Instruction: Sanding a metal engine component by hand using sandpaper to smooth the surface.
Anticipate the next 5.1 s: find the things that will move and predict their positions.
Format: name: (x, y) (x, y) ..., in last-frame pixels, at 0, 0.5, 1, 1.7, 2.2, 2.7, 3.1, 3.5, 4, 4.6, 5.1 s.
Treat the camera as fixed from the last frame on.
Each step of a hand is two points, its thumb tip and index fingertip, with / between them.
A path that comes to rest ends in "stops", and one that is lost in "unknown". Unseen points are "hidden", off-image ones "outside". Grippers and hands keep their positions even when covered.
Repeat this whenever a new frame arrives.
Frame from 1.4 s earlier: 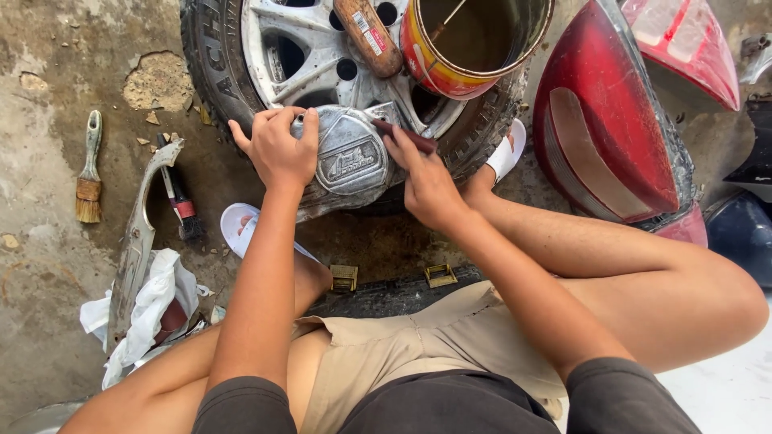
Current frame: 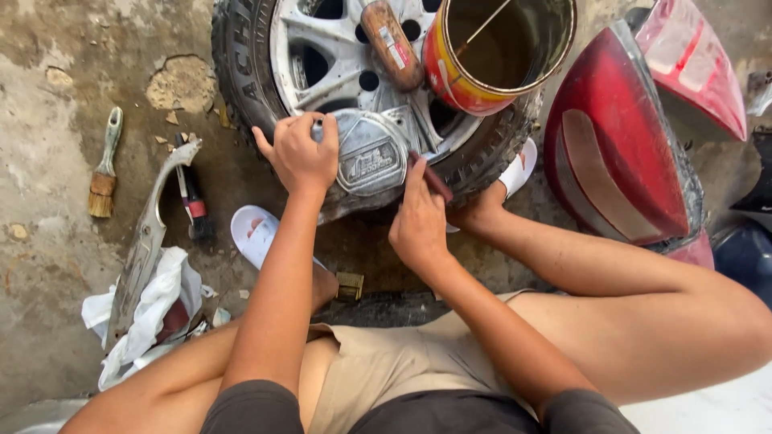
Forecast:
folded dark red sandpaper: (431, 177) (431, 185) (430, 184) (429, 147) (429, 171) (429, 157) (429, 147) (397, 102) (404, 104) (428, 168) (438, 180)
left hand: (326, 116)/(325, 124) (327, 116)/(326, 123) (326, 110)/(325, 117) (325, 109)/(325, 116) (326, 111)/(323, 117) (321, 108)/(321, 117) (321, 109)/(321, 117) (327, 113)/(321, 121) (324, 111)/(323, 119) (328, 109)/(319, 102) (396, 185)/(363, 91)
right hand: (404, 206)/(422, 159) (404, 214)/(417, 170) (406, 216)/(413, 173) (415, 187)/(434, 125) (403, 221)/(414, 168) (417, 201)/(430, 145) (421, 200)/(424, 140) (423, 142)/(387, 77) (426, 142)/(389, 89) (414, 185)/(427, 144) (443, 168)/(452, 150)

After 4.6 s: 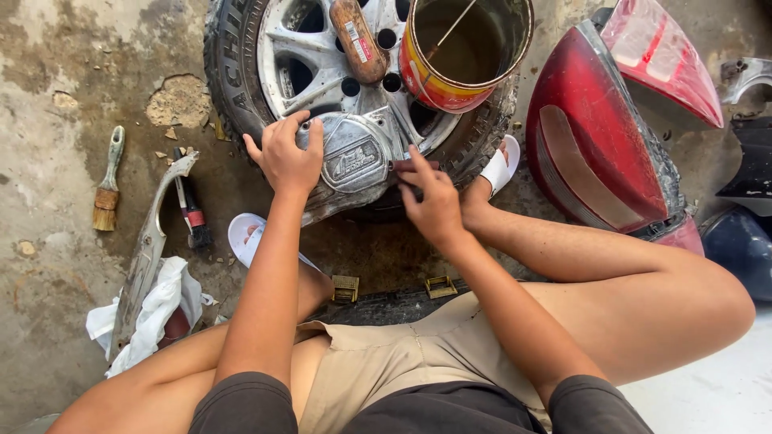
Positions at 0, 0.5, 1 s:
folded dark red sandpaper: (411, 170) (423, 182) (413, 161)
silver metal engine cover: (350, 159) (356, 156) (366, 168)
left hand: (317, 121)/(310, 116) (382, 187)/(347, 103) (396, 190)/(347, 120)
right hand: (401, 188)/(408, 147) (427, 170)/(435, 153) (407, 180)/(412, 156)

